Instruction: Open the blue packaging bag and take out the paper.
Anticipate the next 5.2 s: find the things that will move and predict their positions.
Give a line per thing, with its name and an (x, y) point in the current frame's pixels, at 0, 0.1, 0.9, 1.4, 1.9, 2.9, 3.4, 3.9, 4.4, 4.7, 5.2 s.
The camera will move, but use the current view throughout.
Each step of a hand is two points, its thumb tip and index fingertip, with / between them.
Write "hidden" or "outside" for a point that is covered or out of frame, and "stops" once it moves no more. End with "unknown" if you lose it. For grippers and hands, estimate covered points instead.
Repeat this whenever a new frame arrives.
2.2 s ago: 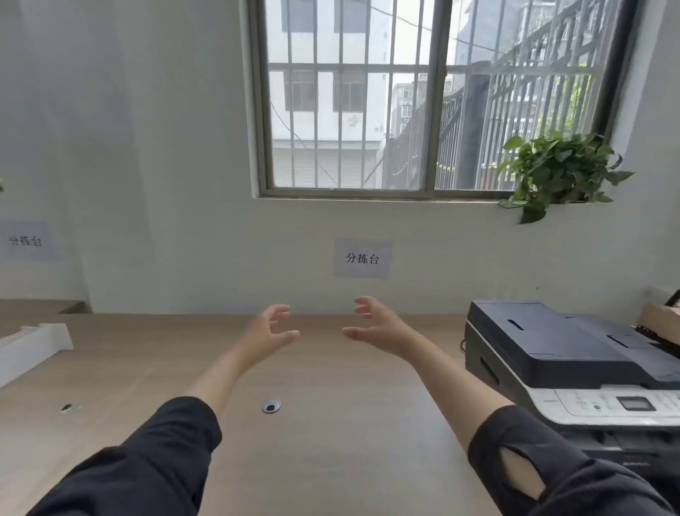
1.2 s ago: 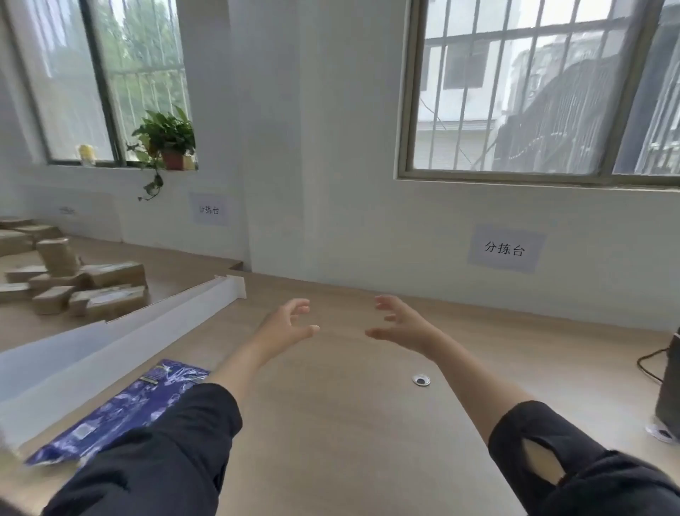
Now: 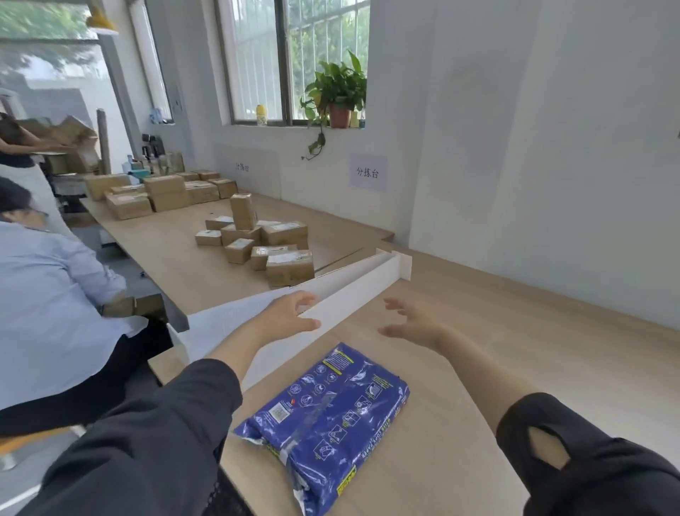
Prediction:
blue packaging bag: (329, 417) (329, 417) (329, 417) (329, 417) (322, 415) (324, 411) (323, 405) (320, 407) (318, 408) (319, 406) (314, 404)
strip of clear tape: (308, 426) (308, 426) (308, 426) (308, 426) (308, 426) (305, 435) (300, 439) (289, 449) (238, 511) (242, 505) (247, 494)
left hand: (321, 322)/(316, 295) (313, 324)/(309, 300) (307, 358)/(321, 342) (304, 388)/(318, 374) (317, 400)/(333, 381) (315, 397)/(331, 386) (301, 414)/(319, 402) (289, 438)/(310, 420) (277, 464)/(308, 421) (283, 460)/(307, 420) (259, 494)/(289, 425)
right hand: (377, 330)/(385, 299) (365, 328)/(374, 300) (341, 364)/(361, 349) (334, 397)/(348, 387) (331, 396)/(340, 390) (318, 414)/(321, 418) (300, 436)/(304, 441) (263, 472)/(268, 478) outside (244, 440)/(247, 446) (285, 445)/(302, 437)

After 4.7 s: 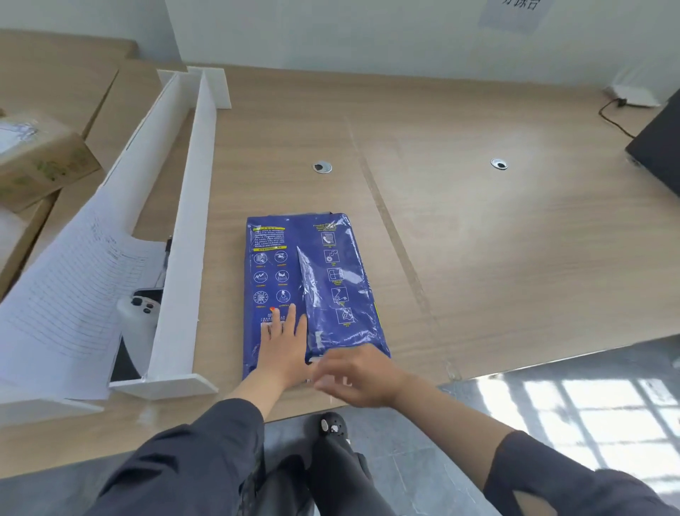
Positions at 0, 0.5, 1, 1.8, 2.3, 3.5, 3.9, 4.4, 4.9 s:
blue packaging bag: (309, 289) (304, 289) (305, 285) (312, 274) (312, 274) (315, 266) (316, 263) (316, 260) (317, 252)
stack of white paper: hidden hidden hidden (315, 310) (315, 310) (313, 303) (314, 301) (311, 295) (307, 282)
strip of clear tape: (328, 416) (326, 406) (323, 396) stops
left hand: (320, 356)/(302, 311) (331, 394)/(299, 329) (317, 394)/(297, 357) (268, 325)/(280, 292) (249, 350)/(260, 329) (294, 383)/(290, 340) (286, 373)/(288, 342) (291, 322)/(281, 342) (260, 297)/(267, 344)
right hand: (314, 378)/(315, 379) (316, 344)/(318, 325) (317, 340)/(311, 331) (369, 276)/(376, 281) (346, 313)/(330, 307) (346, 366)/(333, 343) (336, 379)/(327, 343) (341, 367)/(328, 335) (333, 307)/(313, 309)

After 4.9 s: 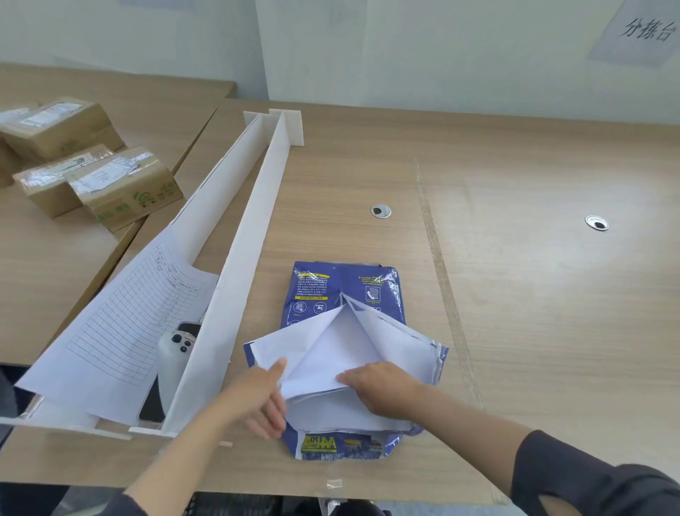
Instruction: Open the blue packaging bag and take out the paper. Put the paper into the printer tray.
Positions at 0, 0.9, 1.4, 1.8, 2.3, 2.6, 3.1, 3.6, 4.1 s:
blue packaging bag: (344, 335) (344, 335) (344, 335) (346, 319) (324, 267) (324, 267) (324, 267) hidden hidden
stack of white paper: (331, 360) (339, 376) (357, 393) (363, 410) (377, 406) (453, 358) outside outside outside
left hand: (286, 359)/(283, 414) (312, 382)/(315, 381) (321, 389)/(329, 376) (314, 395)/(324, 380) (308, 346)/(330, 345) (378, 297)/(386, 275) outside outside outside
right hand: (363, 380)/(342, 375) (385, 407)/(355, 389) (422, 391)/(414, 430) (414, 392)/(401, 412) (447, 349)/(436, 356) (545, 332)/(544, 310) outside outside outside

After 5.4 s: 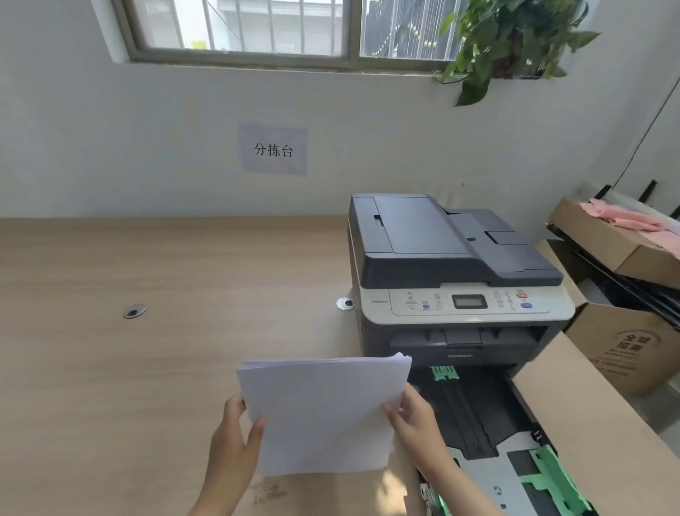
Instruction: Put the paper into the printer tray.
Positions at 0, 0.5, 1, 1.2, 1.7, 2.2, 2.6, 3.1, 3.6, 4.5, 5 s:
stack of white paper: (324, 415) (323, 406) (320, 394) (321, 383) (349, 351) (474, 419) (549, 466) (506, 451) (494, 442) (495, 442) (502, 443)
black printer paper tray: (494, 457) (494, 457) (494, 457) (494, 457) (494, 457) (494, 457) (494, 457) (494, 457) (494, 457) (494, 457) (487, 476)
left hand: (264, 413)/(253, 393) (257, 415)/(259, 400) (254, 414)/(259, 394) (254, 400)/(266, 388) (285, 349)/(300, 336) (390, 419)/(391, 377) (448, 463)/(449, 430) (420, 432)/(411, 409) (418, 430)/(409, 408) (437, 469)/(420, 434) (440, 472)/(431, 478)
right hand: (384, 402)/(376, 386) (385, 406)/(376, 394) (381, 405)/(370, 386) (384, 391)/(373, 378) (410, 341)/(396, 319) (515, 408)/(506, 384) (581, 462)/(554, 442) (528, 428)/(506, 410) (520, 424)/(503, 410) (535, 444)/(531, 429) (547, 457)/(563, 476)

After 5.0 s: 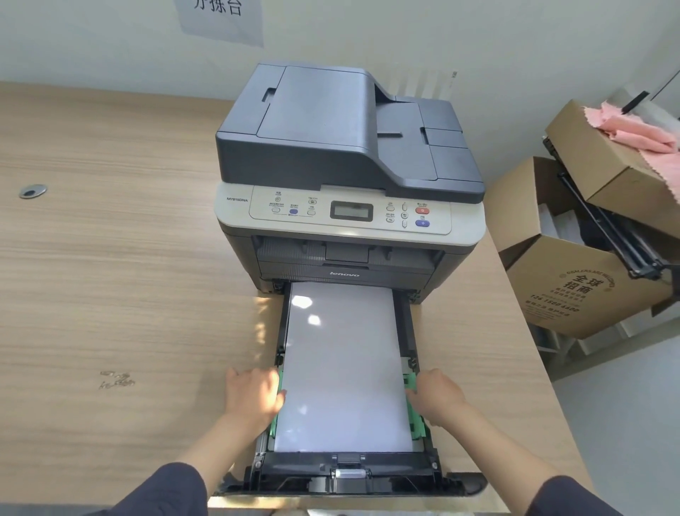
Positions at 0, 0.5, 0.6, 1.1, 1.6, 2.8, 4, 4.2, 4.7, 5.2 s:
stack of white paper: (343, 365) (343, 365) (343, 365) (343, 365) (343, 365) (347, 343) hidden hidden hidden hidden
black printer paper tray: (345, 392) (351, 395) (351, 394) (354, 397) (351, 388) (358, 362) (329, 243) (328, 234) (331, 226) (333, 239)
left hand: (287, 383)/(275, 388) (280, 384)/(273, 396) (278, 389)/(271, 396) (274, 405)/(263, 405) (281, 385)/(272, 400) (262, 439)/(290, 378) (271, 304)/(254, 264) (268, 307)/(257, 263) (273, 287)/(251, 264) (257, 281)/(248, 266)
right hand: (410, 383)/(420, 401) (417, 383)/(420, 393) (416, 381)/(421, 393) (410, 391)/(420, 416) (409, 374)/(414, 388) (427, 443)/(393, 383) (406, 312)/(436, 274) (409, 313)/(438, 282) (406, 296)/(436, 279) (423, 293)/(442, 274)

